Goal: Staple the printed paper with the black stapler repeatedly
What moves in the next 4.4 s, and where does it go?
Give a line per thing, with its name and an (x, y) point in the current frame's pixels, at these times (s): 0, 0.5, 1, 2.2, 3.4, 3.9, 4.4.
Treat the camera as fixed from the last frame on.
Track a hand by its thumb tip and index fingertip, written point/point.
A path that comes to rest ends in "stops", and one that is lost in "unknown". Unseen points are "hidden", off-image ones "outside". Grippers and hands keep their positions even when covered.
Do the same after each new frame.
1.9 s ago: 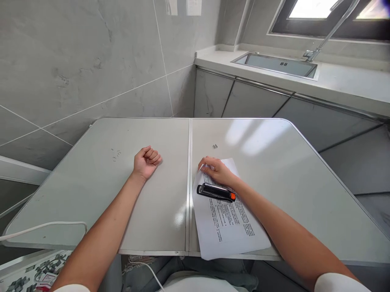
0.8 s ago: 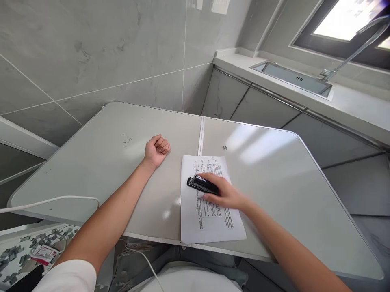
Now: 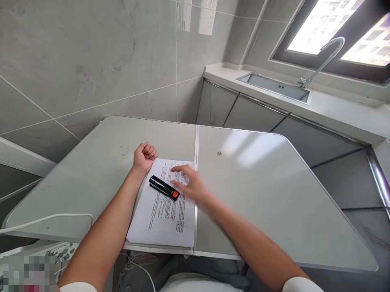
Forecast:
black stapler with orange button: (164, 187) (164, 187) (164, 187) (164, 187) (179, 191) (189, 192) (190, 191)
printed white paper: (165, 203) (165, 203) (165, 203) (168, 203) (183, 211) (197, 211) (196, 208)
left hand: (150, 144)/(143, 153) (155, 144)/(147, 155) (157, 146)/(150, 158) (171, 162)/(171, 160) (176, 167)/(175, 169) (179, 177)/(180, 174) (178, 175)/(178, 174)
right hand: (173, 180)/(172, 170) (219, 156)/(212, 157) (172, 149)/(169, 148) (193, 173)/(194, 170) (203, 197)/(202, 196) (209, 191)/(211, 191) (191, 197)/(186, 187)

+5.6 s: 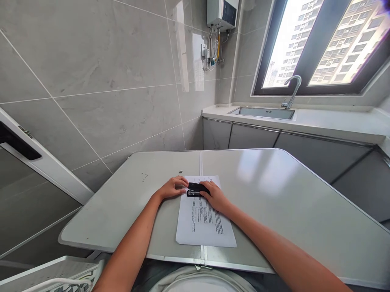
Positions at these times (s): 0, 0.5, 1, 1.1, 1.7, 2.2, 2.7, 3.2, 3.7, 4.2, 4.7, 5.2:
left hand: (188, 191)/(189, 189) (189, 197)/(188, 193) (189, 195)/(189, 192) (189, 195)/(188, 193) (188, 195)/(186, 193) (188, 197)/(186, 194) (183, 178)/(188, 172) (184, 181)/(189, 182) (180, 175)/(182, 176) (185, 183)/(190, 178) (183, 191)/(187, 183) (183, 190)/(190, 183)
right hand: (202, 191)/(198, 186) (212, 181)/(215, 192) (210, 181)/(218, 189) (209, 181)/(217, 189) (208, 183)/(214, 192) (202, 188)/(202, 185) (204, 190)/(195, 188) (201, 192)/(193, 192) (206, 186)/(202, 182) (200, 197)/(200, 192) (186, 211)/(181, 196) (188, 207)/(182, 195)

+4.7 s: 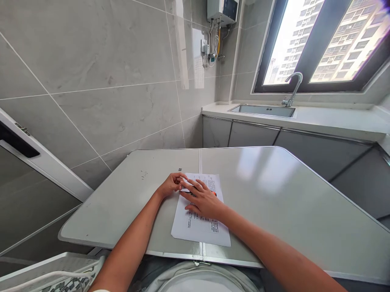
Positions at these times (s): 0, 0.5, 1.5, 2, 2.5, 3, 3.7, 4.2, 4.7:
black stapler with orange button: (200, 194) (201, 193) (202, 194) (202, 194) (206, 185) (205, 185) (205, 185) (203, 187) (223, 169)
left hand: (182, 188)/(187, 180) (182, 188)/(189, 181) (178, 175)/(183, 174) (182, 172)/(185, 173) (188, 178)/(188, 173) (193, 186)/(194, 183) (189, 187)/(193, 185) (193, 185)/(192, 184) (192, 181)/(193, 175)
right hand: (185, 208)/(180, 194) (187, 204)/(181, 193) (224, 175)/(224, 172) (204, 195)/(198, 187) (206, 189)/(204, 180) (206, 190)/(203, 181) (206, 190)/(203, 181) (203, 191)/(202, 183) (220, 171)/(222, 166)

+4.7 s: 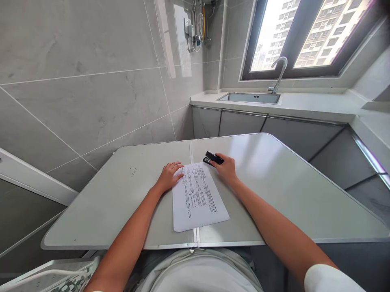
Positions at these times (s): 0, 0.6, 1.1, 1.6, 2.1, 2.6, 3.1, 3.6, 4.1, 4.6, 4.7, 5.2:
black stapler with orange button: (213, 159) (212, 166) (209, 166) (208, 167) (208, 168) (207, 168) (213, 158) (197, 189) (224, 186) stops
printed white paper: (197, 196) (195, 199) (195, 206) (194, 207) (194, 207) (194, 207) (194, 207) (199, 209) (228, 203) stops
left hand: (183, 174)/(184, 168) (184, 180)/(187, 173) (186, 186)/(190, 179) (186, 186)/(190, 180) (186, 186)/(190, 181) (186, 186)/(190, 181) (186, 185)/(190, 179) (177, 174)/(180, 172) stops
right hand: (211, 161)/(212, 156) (211, 170)/(208, 164) (208, 168)/(201, 162) (208, 168)/(201, 164) (208, 167)/(200, 165) (208, 170)/(200, 168) (215, 162)/(214, 158) (200, 195)/(199, 191) (223, 194)/(220, 185) (234, 160)/(234, 164) stops

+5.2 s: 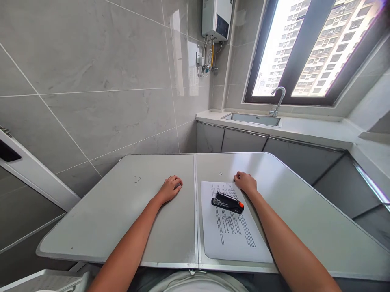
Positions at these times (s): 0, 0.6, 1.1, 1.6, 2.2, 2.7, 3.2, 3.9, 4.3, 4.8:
black stapler with orange button: (228, 203) (228, 203) (228, 203) (225, 206) (212, 214) (198, 207) (178, 197) (170, 197) stops
printed white paper: (232, 221) (232, 221) (232, 221) (228, 226) (214, 234) (199, 228) (176, 217) (170, 215) stops
left hand: (180, 186)/(183, 186) (180, 186)/(182, 187) (180, 186)/(182, 186) (180, 186)/(182, 187) (180, 187)/(183, 187) (182, 189)/(180, 182) (164, 182)/(161, 178) (152, 176)/(155, 176) (153, 174)/(154, 175) (156, 175)/(157, 177)
right hand: (237, 177)/(236, 180) (237, 177)/(236, 180) (229, 177)/(227, 179) (211, 184)/(211, 177) (201, 188)/(194, 188) (192, 183)/(186, 185) (177, 179)/(170, 177) (170, 203)/(168, 199) (167, 202)/(168, 199) (216, 173)/(220, 177)

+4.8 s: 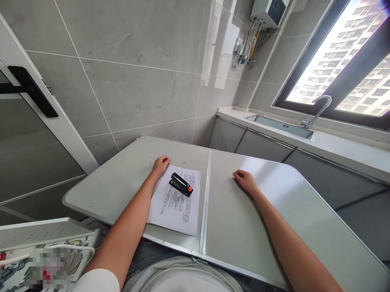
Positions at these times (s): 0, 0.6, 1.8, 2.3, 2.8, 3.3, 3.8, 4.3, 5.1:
black stapler with orange button: (181, 185) (181, 185) (180, 184) (181, 186) (201, 189) (202, 190) (200, 192) stops
printed white paper: (176, 200) (176, 200) (175, 199) (174, 199) (198, 208) (195, 205) (198, 206) stops
left hand: (170, 160)/(171, 162) (172, 164)/(173, 166) (179, 167)/(178, 167) (183, 166)/(181, 166) (193, 176)/(195, 168) (192, 181)/(198, 177) (194, 182)/(199, 176) (195, 181)/(195, 181) (185, 197)/(194, 189)
right hand: (232, 172)/(234, 176) (241, 173)/(241, 176) (188, 195)/(188, 183) (189, 194)/(188, 188) (213, 193)/(210, 187) (210, 196)/(208, 187) (208, 195)/(206, 188) (226, 187)/(220, 194) (221, 193)/(231, 197)

